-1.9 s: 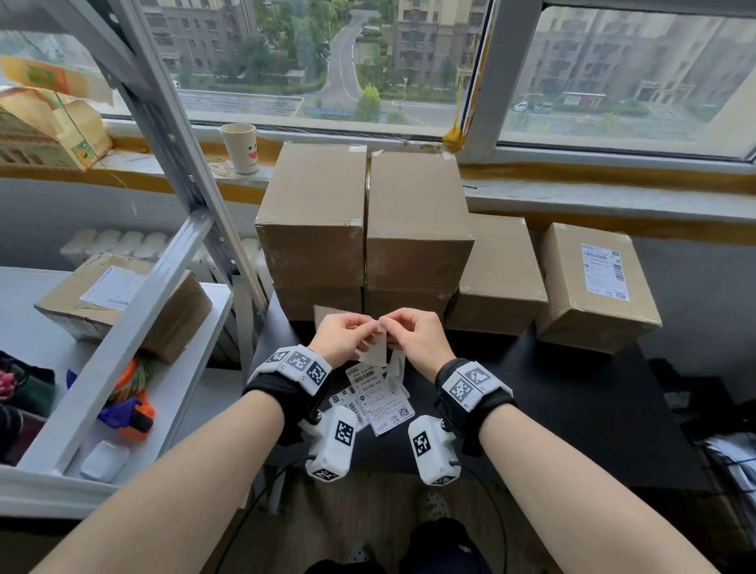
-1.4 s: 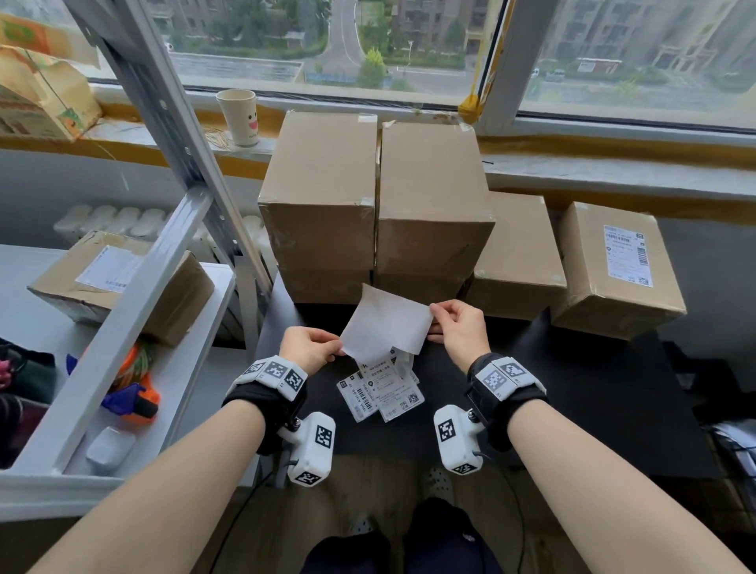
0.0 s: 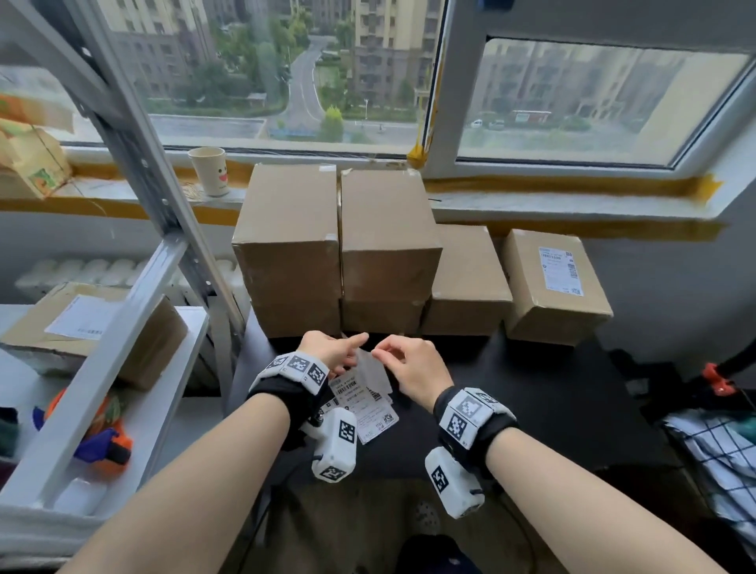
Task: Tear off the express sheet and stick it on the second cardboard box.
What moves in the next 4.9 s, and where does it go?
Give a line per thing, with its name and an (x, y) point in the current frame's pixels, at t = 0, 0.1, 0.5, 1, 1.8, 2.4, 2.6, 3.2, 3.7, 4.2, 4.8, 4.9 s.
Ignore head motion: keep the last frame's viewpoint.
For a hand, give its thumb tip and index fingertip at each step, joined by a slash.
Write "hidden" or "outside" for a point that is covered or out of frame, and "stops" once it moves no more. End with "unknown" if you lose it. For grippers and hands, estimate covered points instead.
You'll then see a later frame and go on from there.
white express label: (372, 369) (374, 378) (412, 345) (491, 299) (475, 260) (460, 263) (460, 263) (462, 261) (473, 280) stops
left hand: (366, 333)/(356, 354) (367, 348)/(359, 360) (397, 343)/(396, 344) (479, 297)/(477, 298) (460, 265)/(454, 256) (446, 266)/(450, 262) (445, 268)/(451, 264) (454, 274)/(445, 267) (468, 294)/(459, 280) (495, 324)/(469, 298) (485, 339)/(470, 323) (482, 338)/(471, 321)
right hand: (374, 350)/(373, 356) (373, 358)/(372, 363) (426, 356)/(431, 360) (511, 308)/(509, 311) (486, 260)/(490, 266) (476, 257)/(477, 265) (475, 257)/(477, 264) (477, 274)/(481, 255) (488, 298)/(486, 275) (494, 317)/(485, 297) (489, 287)/(484, 275) (484, 279)/(481, 266)

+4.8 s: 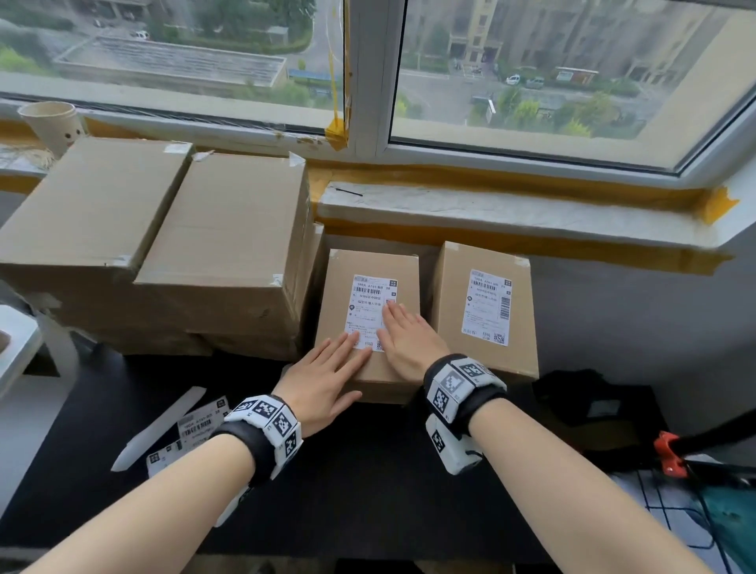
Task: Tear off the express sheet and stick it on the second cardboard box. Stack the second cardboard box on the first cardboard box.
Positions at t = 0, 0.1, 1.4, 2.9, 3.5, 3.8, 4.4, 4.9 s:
small cardboard box: (370, 322) (370, 322) (370, 322) (380, 306) (463, 245) (508, 279) stops
white express label: (371, 311) (371, 311) (371, 311) (386, 288) (474, 217) (516, 251) (523, 258) (523, 258)
left hand: (357, 398)/(356, 367) (355, 395)/(357, 363) (343, 371)/(351, 332) (343, 330)/(331, 305) (409, 277)/(402, 248) (465, 299)/(457, 274) (437, 293)/(435, 265) (231, 253)/(237, 234)
right hand: (379, 327)/(385, 304) (378, 314)/(387, 291) (377, 374)/(376, 339) (412, 346)/(432, 323) (526, 293)/(534, 273) (570, 318)/(574, 298) (570, 304)/(581, 280) (345, 258)/(354, 240)

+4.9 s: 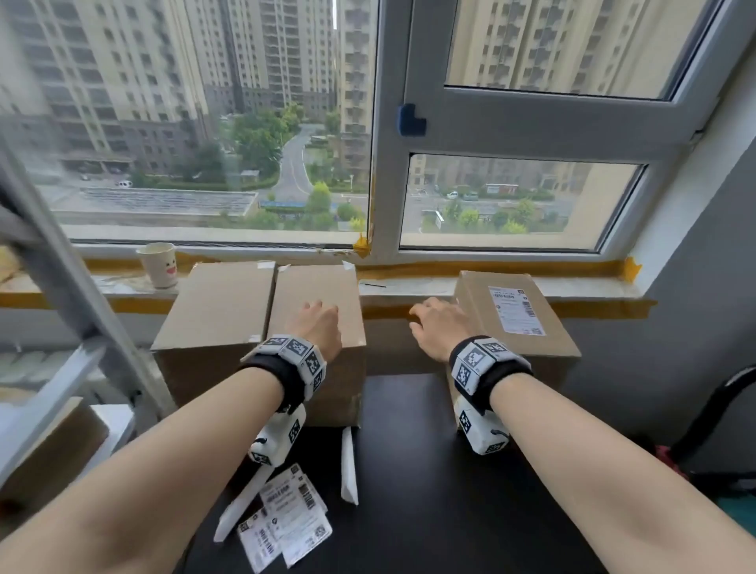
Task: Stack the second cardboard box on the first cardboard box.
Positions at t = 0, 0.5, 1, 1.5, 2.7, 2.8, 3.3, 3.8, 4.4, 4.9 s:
taped cardboard box: (319, 314) (319, 314) (320, 324) (338, 316) (441, 460) (454, 475) (434, 491) (423, 460) (432, 458) (432, 458)
left hand: (336, 323)/(333, 312) (278, 346)/(266, 356) (289, 355)/(275, 383) (295, 342)/(293, 369) (404, 476)/(393, 460) (415, 489)/(403, 459) (394, 544)/(388, 492) (386, 497)/(374, 455) (280, 517)/(283, 505) outside/(249, 548)
right hand: (410, 317)/(409, 308) (343, 335)/(370, 315) (351, 346)/(369, 324) (374, 351)/(386, 317) (505, 522)/(499, 449) (517, 522)/(510, 454) (495, 536)/(483, 475) (471, 495)/(470, 450) (359, 497)/(362, 479) (278, 562)/(290, 532)

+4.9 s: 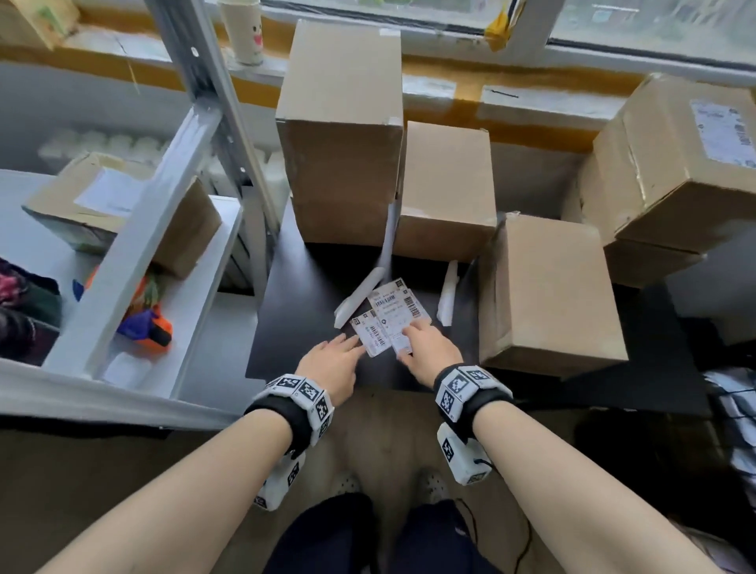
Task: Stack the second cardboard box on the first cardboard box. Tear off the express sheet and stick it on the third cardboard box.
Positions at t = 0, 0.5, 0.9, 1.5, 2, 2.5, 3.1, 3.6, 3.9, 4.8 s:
white express label: (398, 312) (392, 327) (385, 345) (386, 306) (375, 288) (377, 303) (386, 315) (387, 301) (391, 301) (374, 282)
white express label: (370, 334) (370, 334) (370, 334) (386, 335) (370, 341) (366, 333) (366, 344) stops
left hand: (353, 362)/(369, 336) (358, 370)/(367, 337) (349, 368)/(358, 333) (386, 320)/(384, 312) (375, 316)/(386, 312) (358, 298)/(350, 293) (368, 291)/(364, 298) (378, 289)/(388, 308) (390, 282)/(397, 303) (379, 298)/(382, 295)
right hand: (397, 350)/(404, 331) (387, 393)/(399, 347) (405, 420)/(393, 394) (406, 320)/(404, 319) (391, 316)/(385, 309) (400, 334)/(391, 330) (402, 350)/(397, 332) (393, 304)/(385, 310) (402, 309)/(392, 294) (383, 298)/(382, 282)

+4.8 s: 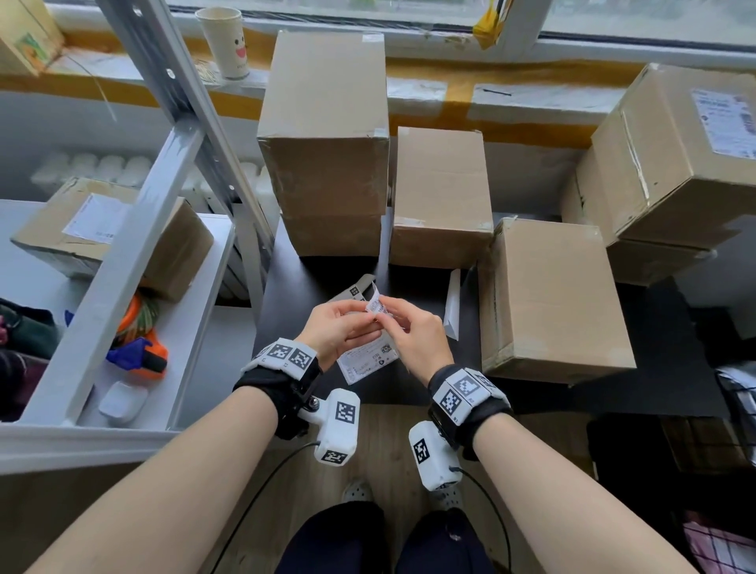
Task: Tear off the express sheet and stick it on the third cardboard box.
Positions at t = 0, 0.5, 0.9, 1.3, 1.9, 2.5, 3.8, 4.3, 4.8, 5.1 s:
white express label: (369, 298) (373, 315) (373, 317) (375, 318) (376, 321) (381, 327) (399, 349) (402, 345) (402, 323) (411, 317)
left hand: (374, 315)/(378, 311) (373, 315)/(377, 316) (372, 314)/(379, 316) (376, 315)/(382, 317) (368, 319)/(380, 319) (372, 316)/(383, 319) (396, 316)/(396, 321) (391, 319)/(392, 322) (352, 340)/(347, 331) (324, 353)/(334, 347)
right hand: (378, 315)/(378, 297) (381, 316)/(373, 307) (384, 317)/(373, 308) (386, 317)/(376, 308) (386, 321)/(376, 312) (382, 320)/(375, 313) (396, 315)/(395, 323) (404, 307)/(399, 315) (432, 295)/(427, 300) (447, 286)/(442, 290)

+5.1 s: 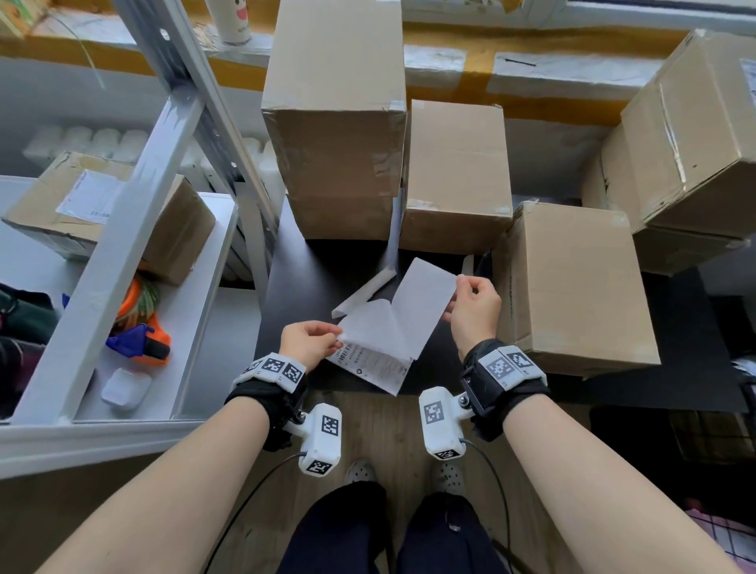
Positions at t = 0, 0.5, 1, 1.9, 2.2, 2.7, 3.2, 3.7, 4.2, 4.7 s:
white express label: (423, 305) (446, 284) (440, 280) (463, 246) (514, 249) (592, 249) (588, 273) (581, 279) (580, 281) (576, 284)
white backing paper: (373, 330) (364, 336) (361, 360) (355, 404) (355, 404) (355, 404) hidden hidden hidden hidden
left hand: (332, 341)/(342, 335) (322, 338)/(333, 333) (375, 293)/(378, 268) (448, 237)/(458, 227) (499, 244)/(505, 230) (568, 262)/(566, 233) (571, 270)/(544, 245) (563, 272)/(547, 254) (564, 271)/(551, 256) (578, 264)/(576, 229)
right hand: (462, 274)/(456, 278) (485, 252)/(478, 257) (486, 242)/(474, 251) (525, 231)/(526, 234) (544, 250)/(546, 251) (637, 241)/(624, 247) (620, 262)/(619, 275) (609, 268)/(610, 280) (611, 270)/(616, 280) (579, 269)/(574, 233)

